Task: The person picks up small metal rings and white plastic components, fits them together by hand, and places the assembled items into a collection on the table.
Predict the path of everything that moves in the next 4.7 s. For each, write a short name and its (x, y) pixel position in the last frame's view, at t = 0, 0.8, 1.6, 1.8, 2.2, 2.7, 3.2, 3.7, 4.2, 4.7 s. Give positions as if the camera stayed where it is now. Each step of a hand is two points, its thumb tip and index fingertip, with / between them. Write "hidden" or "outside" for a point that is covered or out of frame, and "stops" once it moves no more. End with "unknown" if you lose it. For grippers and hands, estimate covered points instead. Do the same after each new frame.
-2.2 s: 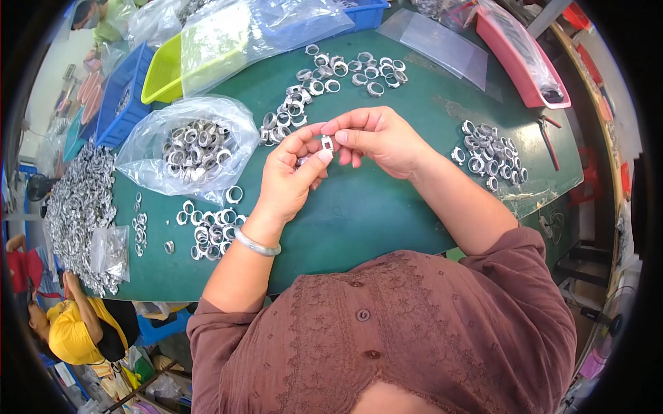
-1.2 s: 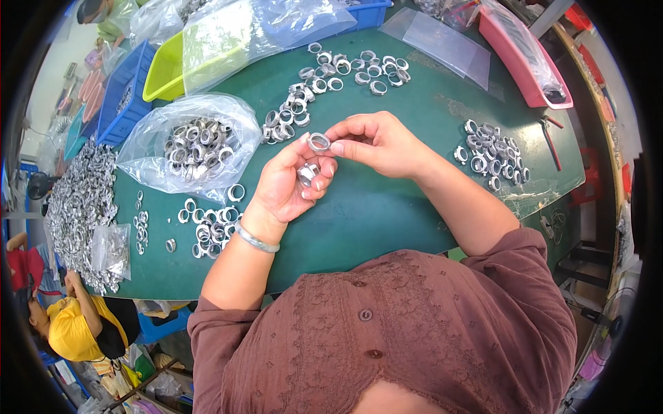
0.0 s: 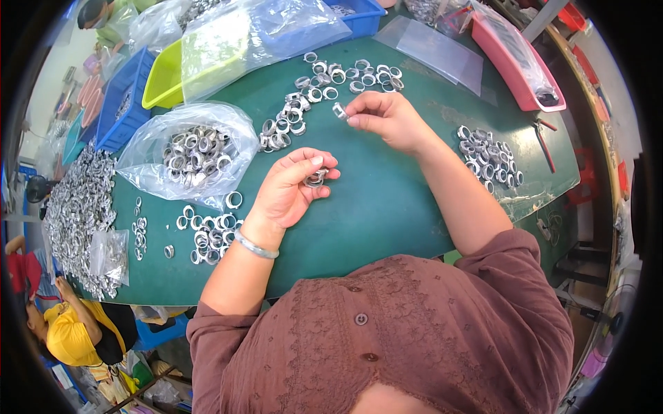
handful of metal rings: (315, 178) (309, 177) (298, 162) (298, 162) (298, 164) (296, 164) (296, 165) (310, 181) (307, 175) (304, 170)
silver metal ring: (340, 111) hidden (444, 153) stops
silver metal ring: (356, 87) (354, 86) (316, 136) (317, 139) (319, 142) (317, 147) (320, 146) (317, 148) (315, 149) hidden
left hand: (315, 158)/(325, 158) (313, 153)/(325, 153) (322, 156)/(314, 130) (324, 155)/(317, 132) (324, 157)/(320, 136) (322, 154)/(320, 143) (325, 160)/(319, 135) (310, 155)/(326, 142) (310, 157)/(322, 136) (289, 145)/(309, 147)
right hand: (352, 121)/(347, 115) (358, 99)/(355, 89) (327, 145)/(320, 141) (328, 146)/(322, 143) (330, 146)/(322, 145) (331, 153)/(323, 151) (331, 154)/(325, 151) (333, 156)/(327, 130) (338, 150)/(328, 117) (397, 95)/(388, 88)

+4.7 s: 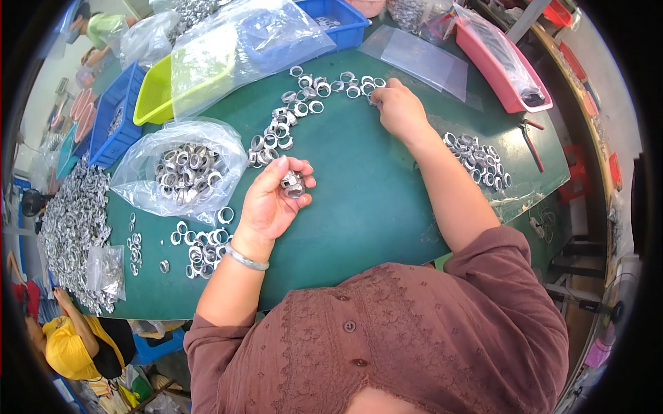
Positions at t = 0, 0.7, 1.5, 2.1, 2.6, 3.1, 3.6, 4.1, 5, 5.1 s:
handful of metal rings: (293, 184) (289, 182) (292, 181) (299, 187) (296, 186) (296, 187) (292, 185) (301, 200) (173, 158) (173, 158)
silver metal ring: (374, 99) (308, 163) (309, 165) (373, 161) (420, 160) (420, 160) (420, 160) (420, 160) hidden hidden
silver metal ring: hidden hidden hidden (389, 145) (321, 168) (317, 173) (321, 171) (308, 174) (174, 147) (174, 147)
left hand: (277, 160)/(297, 161) (318, 178)/(308, 144) (319, 176)/(317, 155) (323, 183)/(323, 166) (326, 186)/(319, 164) (328, 188)/(318, 159) (319, 186)/(315, 157) (295, 175)/(317, 157) (189, 147)/(174, 136) (187, 148)/(170, 139)
right hand: (384, 106)/(375, 99) (320, 166)/(313, 165) (328, 177)/(323, 169) (401, 155)/(388, 147) (337, 170)/(321, 143) (338, 173)/(328, 151) (334, 184)/(332, 175) (336, 182)/(329, 158) (364, 132)/(361, 115) (370, 119)/(369, 102)

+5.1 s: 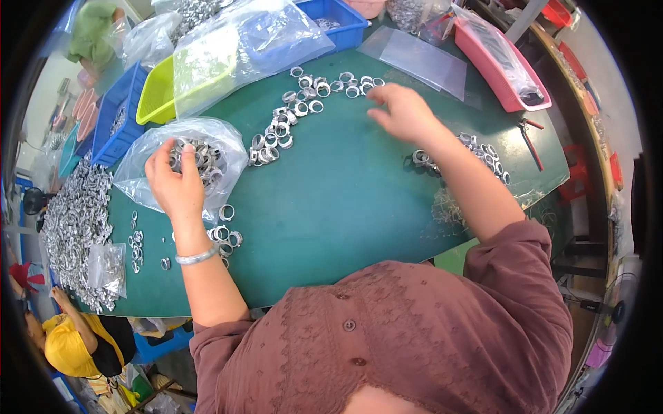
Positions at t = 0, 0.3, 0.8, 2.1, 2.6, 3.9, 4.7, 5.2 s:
silver metal ring: (367, 89) (368, 90) (380, 141) (409, 159) stops
silver metal ring: (366, 81) (366, 81) (366, 81) (313, 170) (318, 172) (303, 180) (287, 181) (289, 182)
silver metal ring: (378, 83) (378, 83) (378, 83) (378, 83) (378, 83) (368, 83) (307, 164) (311, 165)
left hand: (189, 146)/(173, 137) (215, 146)/(204, 139) (270, 159)/(269, 151) (321, 182)/(315, 156) (307, 167)/(323, 174) (303, 177)/(319, 161) (316, 177)/(316, 160) (320, 180)/(317, 163)
right hand: (370, 118)/(369, 102) (368, 99)/(368, 84) (393, 147)/(380, 127) (324, 162)/(318, 165) (328, 163)/(317, 153) (365, 89)/(366, 76) (329, 174)/(309, 139) (328, 179)/(316, 154)

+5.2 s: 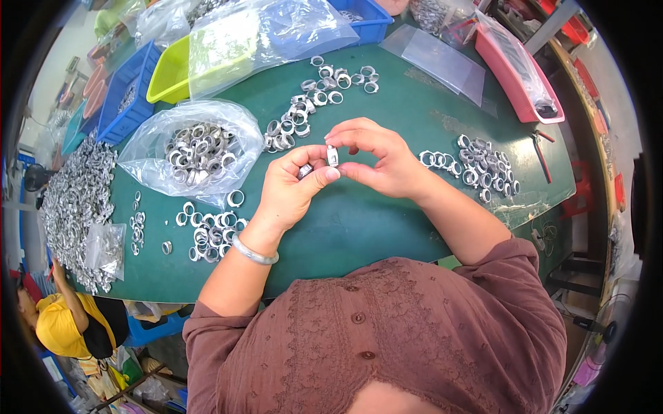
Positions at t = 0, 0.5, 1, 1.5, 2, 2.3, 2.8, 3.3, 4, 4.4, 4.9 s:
silver metal ring: (333, 155) (329, 155) (328, 157) (332, 162) (337, 169) (346, 211) (357, 217) stops
silver metal ring: (371, 87) (371, 87) (371, 87) (371, 87) (371, 87) (371, 87) (351, 102) (331, 158) (330, 157) (326, 153) (331, 158)
left hand: (336, 172)/(334, 154) (333, 170)/(329, 153) (331, 163)/(331, 155) (334, 177)/(329, 148) (336, 186)/(332, 160) (343, 220)/(347, 202) (334, 170)/(336, 164) (333, 173)/(334, 156) (315, 154)/(333, 158) (325, 165)/(327, 141) (326, 174)/(331, 145)
right hand: (344, 171)/(335, 145) (344, 166)/(331, 144) (344, 164)/(328, 144) (346, 167)/(332, 142) (351, 172)/(339, 145) (375, 120)/(375, 101) (357, 113)/(358, 96) (344, 168)/(332, 144) (341, 170)/(335, 148) (343, 166)/(331, 136) (344, 169)/(332, 134)

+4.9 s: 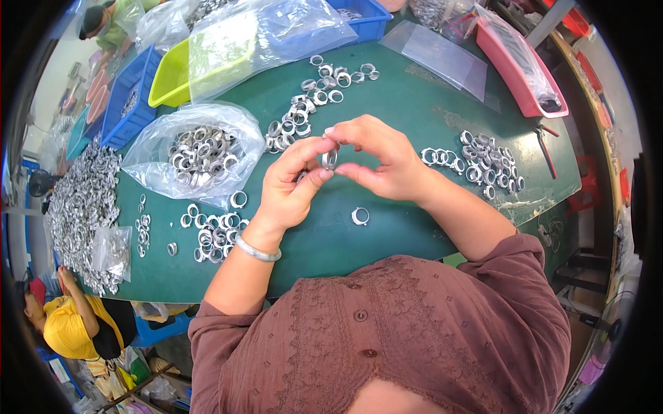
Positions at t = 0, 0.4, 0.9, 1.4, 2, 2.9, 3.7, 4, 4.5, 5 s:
silver metal ring: (301, 176) (302, 177) (302, 178) (310, 180) (308, 181) hidden (288, 190) (304, 183) stops
silver metal ring: (329, 158) (332, 164) (329, 162) (317, 165) (233, 193) (164, 221) (173, 249) stops
silver metal ring: (373, 75) (373, 75) (373, 75) (375, 77) (359, 101) hidden hidden hidden hidden hidden
silver metal ring: (367, 68) (367, 68) (367, 68) (367, 68) (367, 68) (372, 69) (333, 157) (340, 159) (336, 159) (336, 163)
left hand: (327, 173)/(331, 144) (328, 177)/(336, 152) (335, 175)/(331, 150) (318, 162)/(324, 147) (320, 157)/(328, 156) (164, 217)/(167, 227) (318, 184)/(308, 145) (339, 179)/(329, 137) (339, 183)/(329, 152) (327, 172)/(329, 144)
right hand: (345, 168)/(332, 134) (347, 168)/(335, 139) (348, 166)/(330, 129) (377, 83)/(374, 68) (362, 95)/(360, 101) (387, 73)/(375, 69) (344, 165)/(331, 154) (348, 166)/(338, 159) (341, 170)/(334, 168) (342, 167)/(334, 168)

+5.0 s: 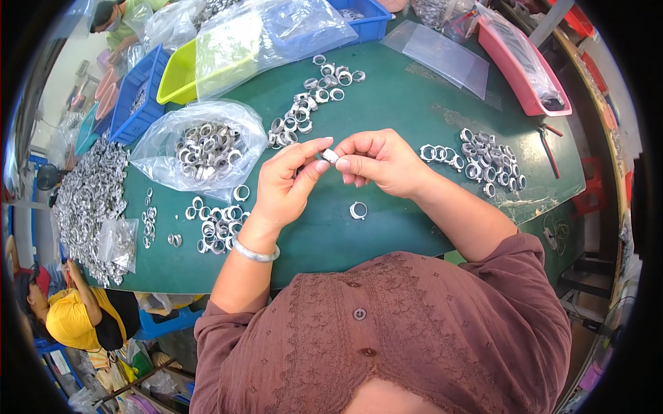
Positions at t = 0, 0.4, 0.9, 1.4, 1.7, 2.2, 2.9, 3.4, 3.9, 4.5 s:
silver metal ring: (305, 180) (305, 182) (306, 185) (303, 184) (305, 188) (304, 182) (303, 175) (303, 178) (308, 184) (313, 191)
silver metal ring: (330, 156) (328, 154) (318, 151) (316, 163) (316, 171) hidden hidden hidden hidden hidden
silver metal ring: (358, 77) (358, 77) (358, 77) (360, 74) (363, 71) (332, 127) (323, 155) (324, 158) (319, 153) (318, 152)
left hand: (326, 166)/(327, 140) (320, 158)/(325, 145) (309, 155)/(324, 149) (304, 156)/(318, 156) (305, 161)/(319, 154) (312, 156)/(314, 139) (327, 168)/(319, 137) (324, 169)/(322, 144) (317, 156)/(327, 159) (303, 145)/(330, 166)
right hand: (339, 161)/(332, 163) (341, 156)/(332, 157) (361, 111)/(356, 101) (363, 91)/(362, 82) (364, 82)/(367, 71) (343, 131)/(337, 128) (338, 164)/(330, 157) (339, 169)/(332, 160) (335, 166)/(324, 158) (334, 160)/(331, 154)

